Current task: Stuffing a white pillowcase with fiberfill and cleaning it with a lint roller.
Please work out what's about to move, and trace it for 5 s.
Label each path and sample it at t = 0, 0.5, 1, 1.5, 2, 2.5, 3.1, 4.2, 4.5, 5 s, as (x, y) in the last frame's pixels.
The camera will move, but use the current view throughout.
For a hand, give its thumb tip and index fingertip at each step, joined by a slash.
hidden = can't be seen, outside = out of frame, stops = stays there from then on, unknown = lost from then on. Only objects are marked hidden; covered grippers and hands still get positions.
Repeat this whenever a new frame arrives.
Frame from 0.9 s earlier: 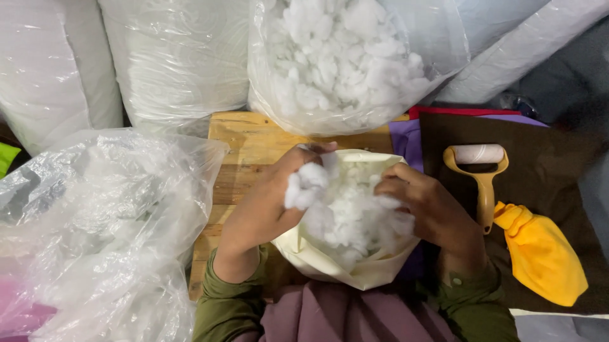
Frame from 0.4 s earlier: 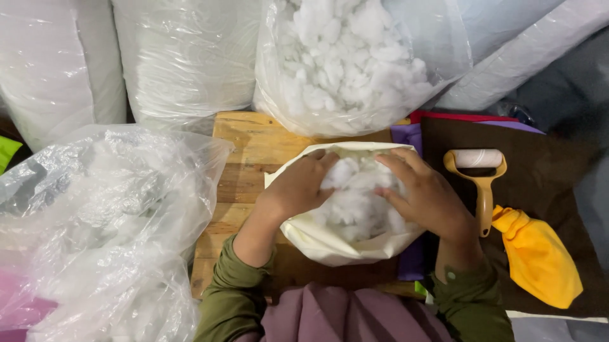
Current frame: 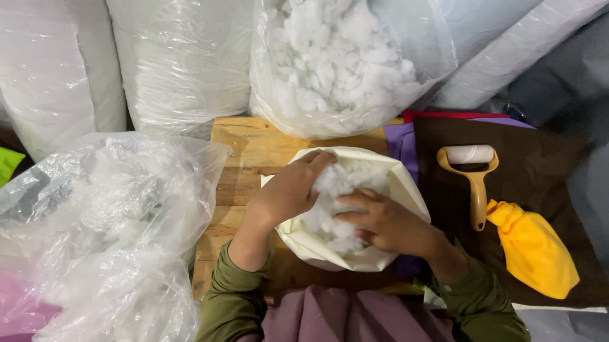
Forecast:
cream-white pillowcase: (346, 209) (346, 209) (346, 209) (346, 209) (354, 212) (342, 204) (343, 204) (358, 220) (364, 226) (368, 207)
clump of white fiberfill: (341, 199) (362, 211) (368, 214) (353, 210) (361, 210) (344, 193) (339, 199) (357, 212) (361, 218) (364, 208)
left hand: (311, 190)/(332, 163) (359, 194)/(385, 178) (358, 219)/(381, 168) (348, 237)/(365, 192) (329, 221)/(343, 172) (314, 200)/(317, 193) (310, 202)/(311, 193) (342, 233)/(354, 194) (280, 216)/(272, 199) (286, 216)/(290, 192)
right hand: (353, 231)/(333, 217) (365, 202)/(374, 215) (365, 200)/(368, 200) (347, 223)/(342, 193) (377, 189)/(377, 168) (367, 200)/(370, 199) (359, 207)/(358, 201) (361, 234)/(352, 218) (467, 191)/(459, 183) (469, 188)/(446, 162)

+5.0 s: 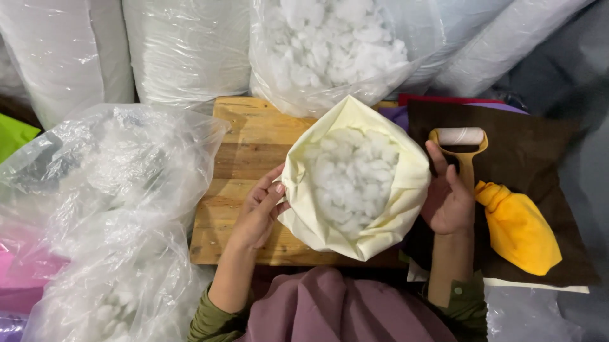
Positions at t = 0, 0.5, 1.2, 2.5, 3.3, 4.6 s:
cream-white pillowcase: (354, 181) (355, 185) (348, 190) (336, 188) (327, 192) (322, 207)
clump of white fiberfill: (350, 181) (352, 187) (356, 186) (341, 175) (336, 182) (337, 204)
left hand: (278, 187)/(284, 167) (272, 176)/(278, 146) (233, 164)/(230, 124) (216, 140)/(224, 142) (247, 165)/(247, 155) (316, 222)/(326, 184)
right hand: (452, 165)/(432, 141) (453, 172)/(423, 166) (476, 166)/(468, 139) (448, 142)/(445, 147) (397, 224)/(383, 212) (356, 206)/(346, 196)

